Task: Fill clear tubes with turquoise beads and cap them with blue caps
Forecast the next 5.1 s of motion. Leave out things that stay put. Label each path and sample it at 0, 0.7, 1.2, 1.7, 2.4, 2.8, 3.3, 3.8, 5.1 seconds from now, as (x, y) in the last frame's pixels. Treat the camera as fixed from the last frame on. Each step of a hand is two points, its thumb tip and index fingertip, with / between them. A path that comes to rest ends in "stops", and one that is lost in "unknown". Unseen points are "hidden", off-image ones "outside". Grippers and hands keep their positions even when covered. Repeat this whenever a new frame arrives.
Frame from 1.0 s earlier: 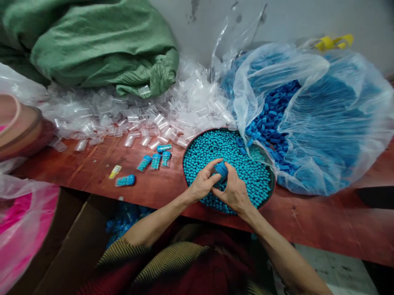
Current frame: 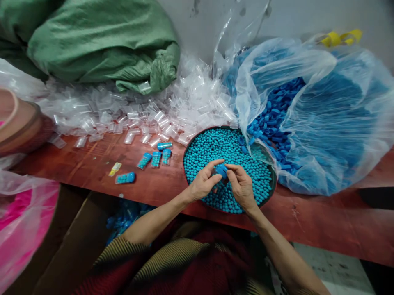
bead-filled clear tube with blue cap: (220, 172) (219, 176) (207, 174) (161, 158) (145, 169) (135, 176) stops
plastic bag of blue caps: (308, 115) (308, 115) (308, 115) (308, 115) (308, 115) (308, 115) (308, 115) (308, 115) (316, 109)
left hand: (224, 176)/(224, 162) (224, 174)/(220, 168) (208, 172)/(208, 166) (170, 156)/(166, 146) (159, 170)/(155, 162) (189, 159)/(191, 153) (217, 148)/(219, 142) (230, 142)/(233, 139) (249, 134)/(247, 136)
right hand: (228, 171)/(223, 167) (212, 186)/(218, 167) (205, 188)/(210, 164) (215, 182)/(213, 168) (208, 198)/(203, 192) (215, 172)/(211, 166) (246, 146)/(246, 143) (243, 149)/(239, 147) (267, 160)/(268, 159)

